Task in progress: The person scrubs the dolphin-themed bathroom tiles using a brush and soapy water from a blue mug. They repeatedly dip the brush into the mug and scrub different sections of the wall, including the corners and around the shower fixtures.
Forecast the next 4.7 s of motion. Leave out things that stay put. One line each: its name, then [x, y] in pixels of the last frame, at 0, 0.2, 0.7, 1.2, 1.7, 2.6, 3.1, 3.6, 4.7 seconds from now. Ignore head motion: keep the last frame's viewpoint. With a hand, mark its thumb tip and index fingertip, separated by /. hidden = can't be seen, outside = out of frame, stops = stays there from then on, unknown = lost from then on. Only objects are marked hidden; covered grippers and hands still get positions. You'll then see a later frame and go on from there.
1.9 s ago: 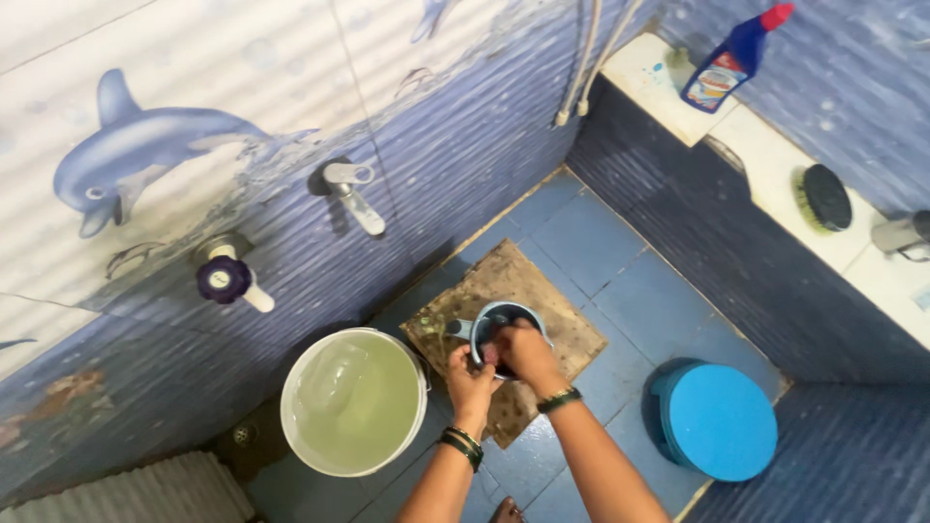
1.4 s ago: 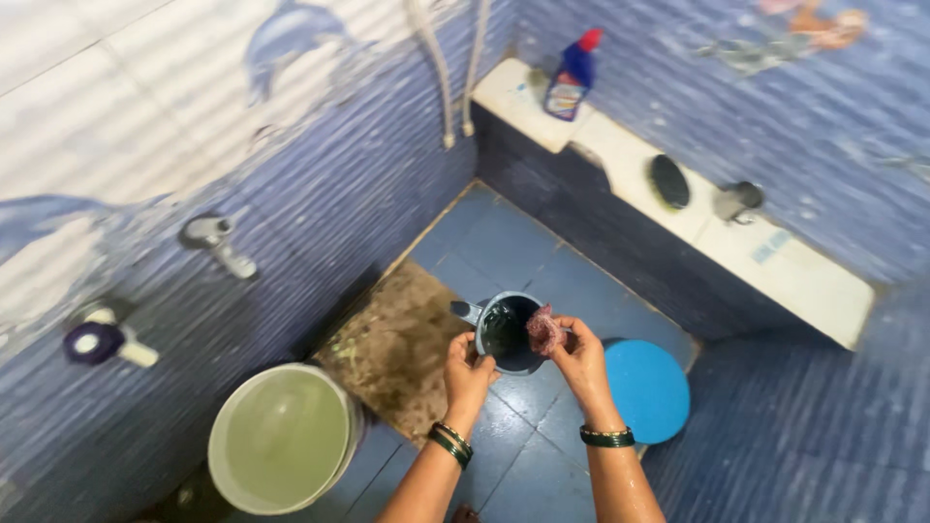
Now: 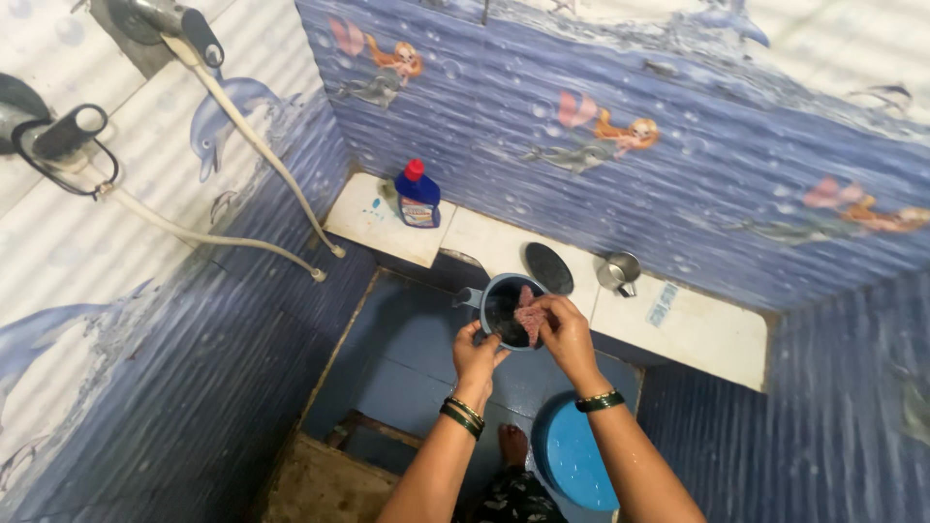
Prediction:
blue plastic mug: [511, 311] [503, 281] [498, 223] [471, 210] stops
reddish scouring pad: [529, 315] [519, 284] [523, 218] [539, 239] [519, 270] [497, 274] stops
small black and pink sachet: [663, 302] [663, 302] [663, 302] [663, 302] [663, 302] [650, 304] [634, 307] [601, 262] [491, 247]
left hand: [498, 336]/[490, 321] [490, 307]/[479, 298] [485, 250]/[474, 241] [475, 254]/[462, 252] [526, 281]/[515, 273] [649, 304]/[655, 280] [644, 276]/[650, 251] [617, 220]/[615, 195] [488, 180]/[487, 173]
right hand: [540, 321]/[536, 305] [530, 286]/[525, 271] [534, 219]/[529, 205] [544, 238]/[547, 232] [535, 264]/[535, 253] [650, 304]/[664, 299] [655, 283]/[665, 276] [631, 217]/[632, 193] [506, 196]/[498, 196]

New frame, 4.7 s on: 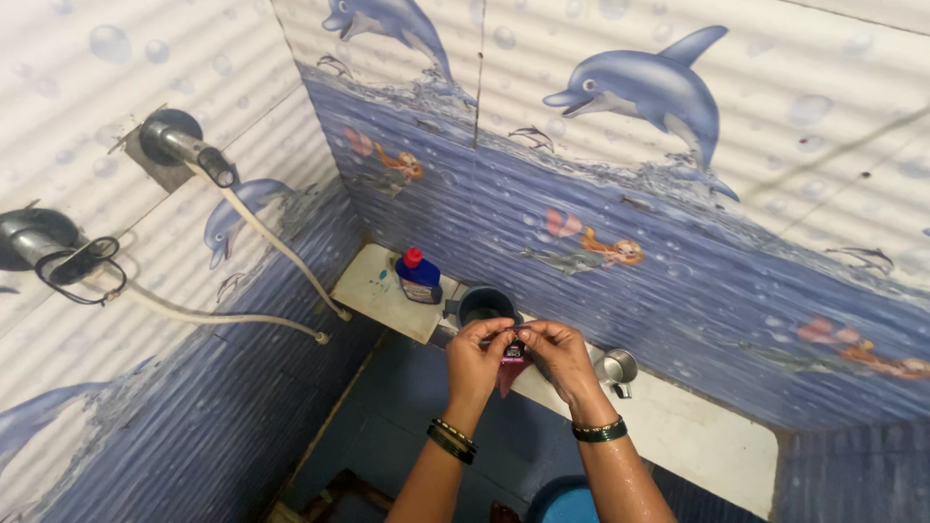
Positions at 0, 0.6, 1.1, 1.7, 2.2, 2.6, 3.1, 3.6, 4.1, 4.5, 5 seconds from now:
small black and pink sachet: [513, 350] [513, 312] [511, 316] [509, 310] [506, 308] [507, 301] [498, 298] [498, 304] [499, 297] [498, 299] [508, 305]
left hand: [509, 331]/[509, 322] [497, 295]/[496, 291] [505, 305]/[500, 285] [502, 301]/[496, 294] [504, 309]/[500, 312] [505, 305]/[505, 309] [501, 303]/[491, 306] [500, 312]/[496, 320] [482, 293]/[487, 292] [478, 294]/[471, 296] [510, 318]/[506, 295]
right hand: [527, 333]/[519, 330] [521, 300]/[514, 292] [514, 310]/[509, 298] [514, 301]/[507, 292] [509, 310]/[503, 298] [508, 302]/[511, 297] [506, 305]/[500, 293] [500, 304]/[503, 301] [513, 282]/[511, 276] [524, 282]/[526, 278] [522, 287]/[519, 281]

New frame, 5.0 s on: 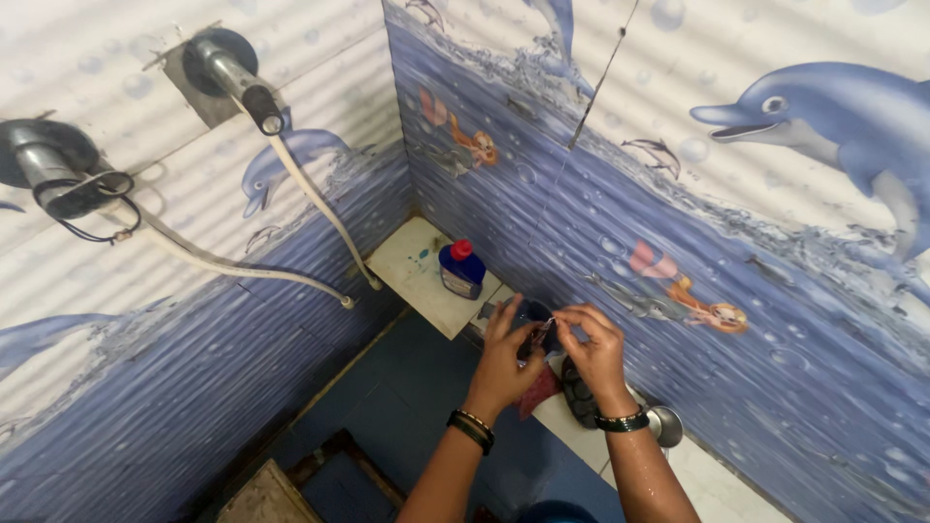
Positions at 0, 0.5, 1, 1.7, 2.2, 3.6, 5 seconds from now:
blue plastic mug: [530, 323] [530, 323] [532, 325] [487, 347] [361, 443] outside outside
small black and pink sachet: [538, 336] [537, 336] [523, 339] [495, 338] [374, 432] outside outside
left hand: [535, 350]/[537, 322] [534, 344]/[537, 345] [515, 348]/[516, 348] [490, 351]/[493, 357] [369, 447]/[378, 442] outside outside
right hand: [560, 320]/[558, 312] [548, 336]/[550, 320] [530, 375]/[531, 352] [527, 341]/[520, 340] [441, 390]/[427, 391] outside outside

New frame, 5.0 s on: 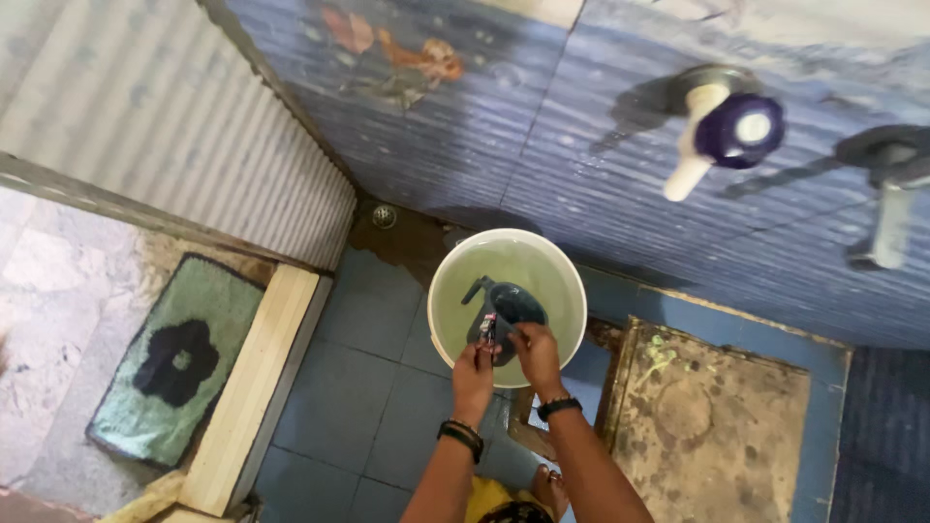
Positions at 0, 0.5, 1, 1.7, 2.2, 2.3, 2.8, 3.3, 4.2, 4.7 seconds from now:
blue plastic mug: [510, 315] [659, 410] [811, 505] [794, 509] stops
small black and pink sachet: [487, 331] [598, 424] outside outside outside outside outside outside outside outside
left hand: [486, 344]/[492, 344] [602, 447]/[606, 444] outside outside outside outside outside outside outside outside
right hand: [512, 335]/[517, 326] [681, 507]/[685, 495] outside outside outside outside outside [807, 514]/[806, 517] [787, 502]/[783, 493] outside

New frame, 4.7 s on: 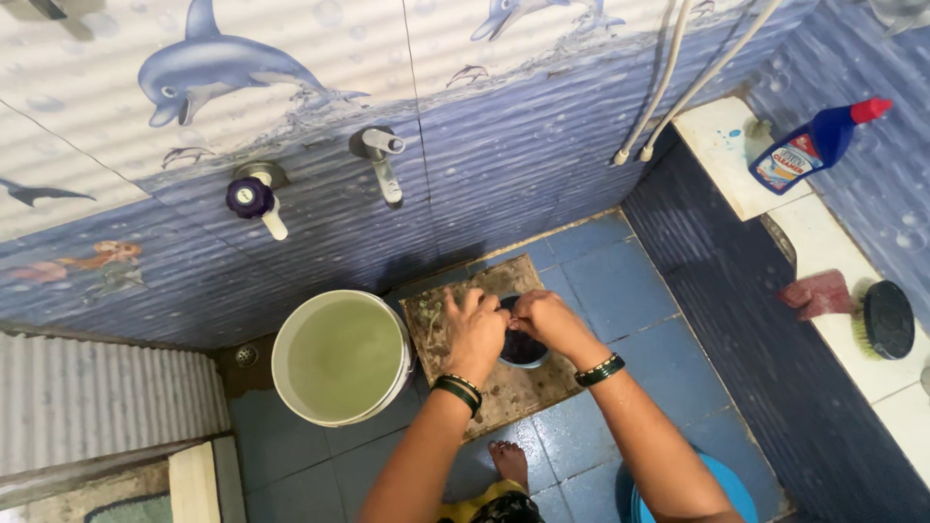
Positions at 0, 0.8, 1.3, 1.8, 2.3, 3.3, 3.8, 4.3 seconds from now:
small black and pink sachet: [510, 321] [514, 328] [495, 330] [507, 314] [522, 316] [820, 307] outside outside
left hand: [503, 318]/[505, 319] [484, 327]/[490, 328] [478, 330]/[478, 330] [495, 317]/[493, 321] [510, 321]/[506, 320] [786, 313]/[778, 307] outside outside/[924, 327]
right hand: [510, 328]/[516, 319] [537, 330]/[535, 328] [508, 327]/[509, 326] [507, 319]/[505, 308] [531, 324]/[530, 316] [773, 325]/[766, 316] outside outside

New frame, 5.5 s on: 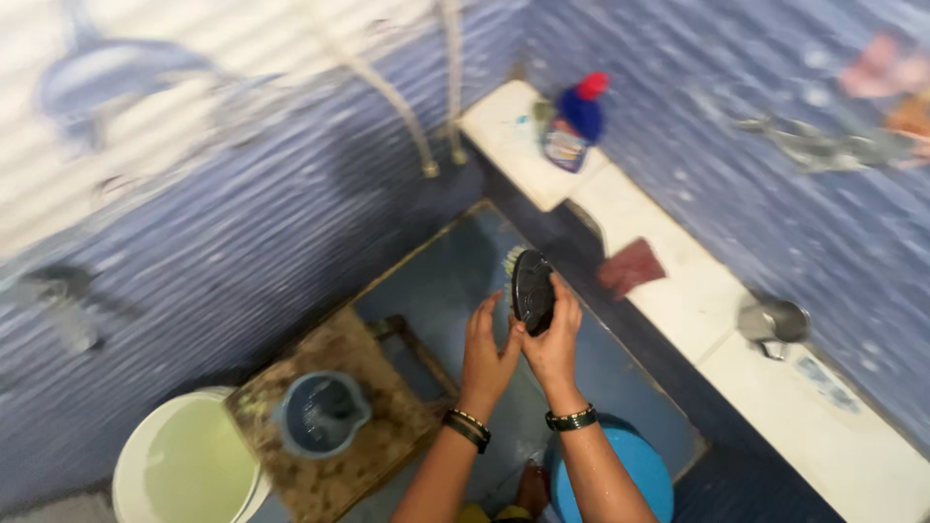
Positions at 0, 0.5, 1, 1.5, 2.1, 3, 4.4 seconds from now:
blue plastic mug: [321, 414] [321, 414] [302, 426] [320, 423] [172, 466] outside outside
black scrub brush with yellow-green bristles: [530, 291] [288, 416] [264, 444] [281, 440] [99, 499] outside hidden
left hand: [520, 326]/[495, 293] [264, 443]/[262, 422] [248, 481]/[224, 469] [259, 474]/[267, 482] outside outside unknown
right hand: [513, 316]/[555, 276] [282, 458]/[291, 402] [256, 489]/[263, 448] [267, 471]/[276, 443] outside unknown

